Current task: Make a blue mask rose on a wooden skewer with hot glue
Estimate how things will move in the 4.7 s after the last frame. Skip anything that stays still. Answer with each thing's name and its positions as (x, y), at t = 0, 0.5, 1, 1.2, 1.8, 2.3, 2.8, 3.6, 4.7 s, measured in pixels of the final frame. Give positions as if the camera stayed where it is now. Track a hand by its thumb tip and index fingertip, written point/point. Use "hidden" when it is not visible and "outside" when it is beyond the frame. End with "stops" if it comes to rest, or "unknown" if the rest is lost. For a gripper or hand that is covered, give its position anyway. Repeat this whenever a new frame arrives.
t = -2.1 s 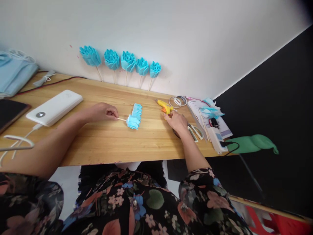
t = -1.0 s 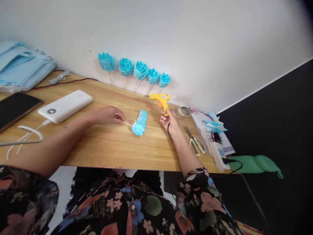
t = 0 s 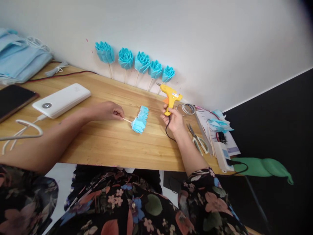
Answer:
yellow hot glue gun: (170, 95) (165, 104) (161, 107) (163, 107) (161, 109) (161, 110) (164, 106) (159, 108) (162, 108)
right hand: (167, 105)/(168, 107) (162, 108)/(158, 109) (163, 108)/(157, 115) (164, 109)/(160, 119) (162, 110)/(162, 120) (161, 111)/(160, 119) (165, 108)/(161, 118) (157, 110)/(156, 119) (160, 111)/(161, 120)

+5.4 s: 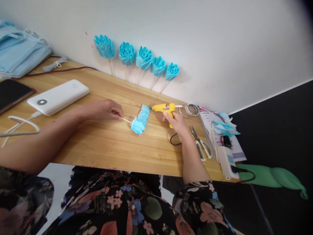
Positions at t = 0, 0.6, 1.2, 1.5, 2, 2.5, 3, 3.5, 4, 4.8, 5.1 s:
yellow hot glue gun: (165, 109) (177, 102) (175, 103) (174, 103) (177, 102) (181, 102) (179, 102) (174, 106) (168, 109) stops
right hand: (163, 112)/(164, 121) (174, 107)/(172, 105) (169, 111)/(172, 105) (169, 110)/(171, 104) (172, 108)/(173, 106) (173, 109)/(178, 104) (172, 110)/(177, 104) (171, 107)/(173, 109) (175, 108)/(173, 114) (173, 107)/(170, 110) (173, 107)/(170, 111)

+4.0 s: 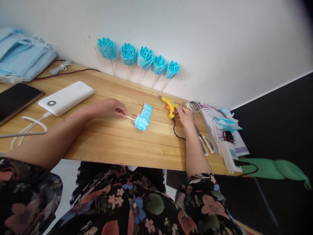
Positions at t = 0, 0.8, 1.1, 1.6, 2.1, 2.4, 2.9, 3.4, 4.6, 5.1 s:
yellow hot glue gun: (170, 106) (168, 104) (168, 104) (168, 104) (168, 104) (168, 104) (169, 107) (177, 105) stops
partly rolled blue mask rose on a skewer: (143, 119) (143, 119) (143, 119) (143, 118) (143, 120) (143, 119) (142, 119) (143, 119) (146, 113) (148, 108)
left hand: (126, 117)/(123, 117) (126, 117)/(125, 116) (126, 117)/(125, 116) (126, 117)/(122, 117) (125, 118)/(122, 117) (125, 117)/(123, 118) (124, 117)/(121, 117) (125, 117)/(121, 117) (127, 114)/(123, 116) (128, 109)/(124, 113)
right hand: (177, 106)/(175, 112) (175, 104)/(171, 107) (175, 104)/(171, 108) (172, 105)/(168, 108) (158, 109)/(155, 109) (154, 108)/(152, 108) (164, 102)/(163, 100) (159, 100)/(157, 103) (157, 96)/(159, 99) (160, 94)/(162, 92)

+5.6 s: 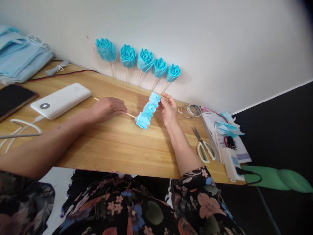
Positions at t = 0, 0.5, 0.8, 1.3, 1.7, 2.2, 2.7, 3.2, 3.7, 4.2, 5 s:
partly rolled blue mask rose on a skewer: (147, 113) (147, 114) (147, 114) (146, 113) (147, 112) (146, 112) (145, 113) (144, 113) (144, 117) stops
left hand: (127, 111)/(124, 116) (128, 114)/(126, 117) (128, 113)/(125, 118) (126, 112)/(124, 116) (126, 112)/(124, 116) (127, 113)/(124, 115) (127, 112)/(124, 115) (126, 113)/(123, 116) (129, 115)/(124, 117) (136, 101)/(135, 101) (145, 100)/(142, 104)
right hand: (160, 97)/(161, 95) (159, 97)/(160, 95) (159, 96)/(160, 95) (159, 98)/(159, 95) (159, 98)/(159, 95) (158, 98)/(159, 95) (158, 98)/(158, 97) (157, 98)/(155, 98) (150, 104)/(152, 99) (156, 102)/(156, 96) (154, 100)/(150, 102)

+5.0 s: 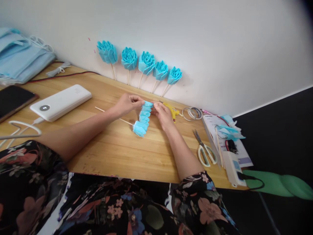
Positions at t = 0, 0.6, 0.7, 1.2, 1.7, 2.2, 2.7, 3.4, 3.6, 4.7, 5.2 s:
right hand: (154, 102)/(151, 104) (149, 107)/(151, 109) (149, 107)/(151, 109) (151, 105)/(151, 108) (152, 104)/(151, 103) (156, 104)/(155, 101) (154, 103)/(152, 98) (216, 130)/(216, 129) (215, 138)/(217, 134) (161, 111)/(155, 111) (161, 112)/(156, 111)

